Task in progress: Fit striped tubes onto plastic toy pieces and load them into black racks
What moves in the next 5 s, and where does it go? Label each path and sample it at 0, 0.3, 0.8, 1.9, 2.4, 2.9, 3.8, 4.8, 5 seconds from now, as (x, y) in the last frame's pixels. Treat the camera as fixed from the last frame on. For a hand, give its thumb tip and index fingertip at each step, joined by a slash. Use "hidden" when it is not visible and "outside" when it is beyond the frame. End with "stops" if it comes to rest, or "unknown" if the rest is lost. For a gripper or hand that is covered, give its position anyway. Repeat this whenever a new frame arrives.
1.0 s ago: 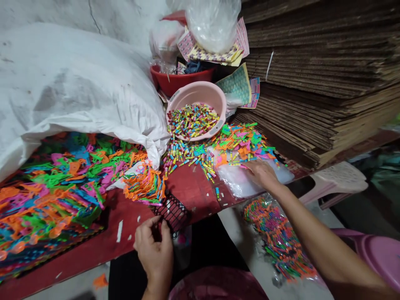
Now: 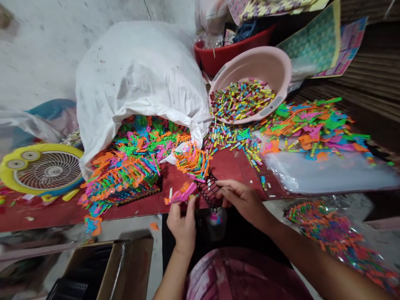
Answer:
pink and orange toy with striped tube: (182, 195) (181, 193) (190, 187) (197, 179) (197, 180) (195, 180) (188, 176) hidden hidden
pink and orange toy with striped tube: hidden hidden hidden hidden hidden hidden (266, 153) (213, 174) (210, 178)
left hand: (193, 199)/(189, 197) (191, 192)/(187, 190) (193, 191)/(191, 187) (199, 185)/(195, 184) (197, 185)/(195, 184) (204, 186)/(194, 186) (194, 183)/(193, 182) (188, 184)/(189, 174) (188, 185)/(189, 174)
right hand: (223, 188)/(216, 183) (226, 181)/(221, 176) (226, 182)/(221, 176) (217, 186)/(212, 179) (206, 183)/(208, 189) (270, 158)/(264, 156) (265, 163)/(264, 163) (205, 181)/(204, 179) (204, 183)/(201, 182)

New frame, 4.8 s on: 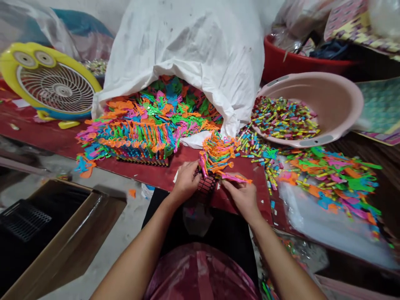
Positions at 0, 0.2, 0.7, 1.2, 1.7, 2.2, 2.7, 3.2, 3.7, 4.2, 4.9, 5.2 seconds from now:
small black rack of colorful toys: (214, 162) (215, 161) (214, 161) (215, 160) (213, 163) (217, 155) (217, 155) (212, 166) (213, 166) (234, 171) (237, 167) (237, 167)
pink and orange toy with striped tube: (235, 178) (231, 180) (223, 181) (221, 176) (220, 173) (222, 173) (219, 169) hidden hidden hidden hidden hidden
blue and orange toy with striped tube: hidden hidden hidden hidden hidden hidden hidden hidden hidden hidden (255, 192) (243, 195)
left hand: (200, 174)/(205, 164) (199, 174)/(205, 165) (199, 174)/(205, 167) (199, 174)/(204, 166) (194, 175)/(192, 161) (227, 172)/(223, 169) (226, 169)/(219, 169) (198, 176)/(191, 165) (206, 183)/(201, 182) (228, 192)/(225, 189) (243, 210)/(245, 201) (239, 210)/(234, 205)
right hand: (223, 180)/(222, 177) (222, 182)/(218, 179) (221, 182)/(215, 179) (219, 178)/(216, 181) (219, 177)/(217, 179) (222, 177)/(219, 180) (219, 175)/(216, 178) (220, 181)/(220, 180) (292, 181)/(285, 178) unknown

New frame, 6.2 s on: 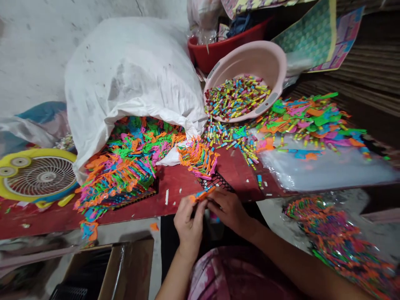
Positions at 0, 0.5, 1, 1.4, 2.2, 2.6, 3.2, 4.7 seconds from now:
blue and orange toy with striped tube: (202, 195) (190, 187) (196, 184) (205, 186) (204, 179) (202, 177) (200, 177) hidden
left hand: (203, 202)/(203, 200) (198, 190)/(195, 186) (201, 187)/(200, 183) (202, 187)/(203, 182) (203, 185)/(202, 186) (201, 182)/(199, 182) (202, 181)/(199, 183) (197, 190)/(192, 175)
right hand: (209, 200)/(206, 199) (234, 181)/(228, 176) (234, 180)/(229, 176) (224, 183)/(218, 178) (214, 181)/(213, 184) (214, 179)/(214, 184) (213, 180)/(215, 182) (280, 115)/(280, 117)

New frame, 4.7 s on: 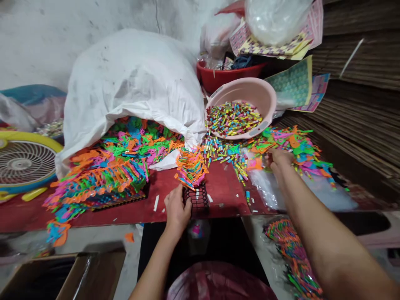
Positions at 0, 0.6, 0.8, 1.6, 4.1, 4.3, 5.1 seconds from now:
small black rack of colorful toys: (193, 176) (192, 175) (191, 175) (184, 178) hidden (185, 172) (188, 174)
green and orange toy with striped tube: hidden (221, 178) (224, 174) (188, 195) hidden hidden hidden
left hand: (188, 198)/(185, 183) (186, 197)/(180, 185) (183, 199)/(182, 195) (192, 209)/(188, 202) unknown
right hand: (268, 141)/(268, 142) (211, 186)/(215, 188) (220, 177)/(223, 178) (196, 199)/(194, 200) unknown

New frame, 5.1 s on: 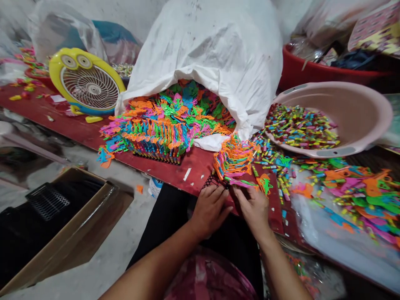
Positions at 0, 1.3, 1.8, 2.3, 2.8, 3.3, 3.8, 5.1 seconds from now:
pink and green toy with striped tube: (241, 183) (239, 183) (235, 179) (232, 184) (232, 182) (233, 179) (230, 181) hidden
left hand: (232, 209)/(230, 192) (229, 208)/(230, 193) (232, 188)/(229, 175) (236, 182)/(233, 180) (243, 183)/(240, 181) (242, 181)/(238, 178) (241, 185)/(237, 181) (224, 191)/(222, 180)
right hand: (236, 188)/(236, 191) (232, 186)/(232, 193) (234, 185)/(233, 185) (230, 187)/(228, 186) stops

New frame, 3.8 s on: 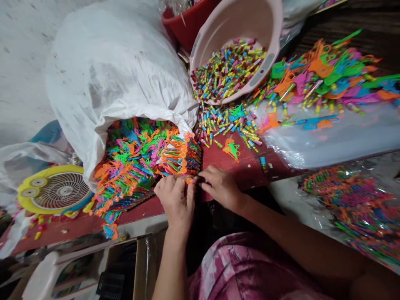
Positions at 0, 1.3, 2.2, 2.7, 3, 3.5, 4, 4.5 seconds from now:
small black rack of colorful toys: (182, 161) (195, 162) (194, 161) (193, 159) (188, 156) (186, 152) (190, 153) (189, 149)
green toy with striped tube: hidden hidden (219, 168) (217, 172) (211, 168) (201, 164) (199, 163) (199, 159)
left hand: (194, 180)/(191, 179) (201, 186)/(194, 179) (200, 187)/(195, 179) (199, 189)/(191, 180) (207, 174)/(202, 169) (203, 167)/(200, 166) (206, 167)/(197, 164) (205, 161)/(197, 165)

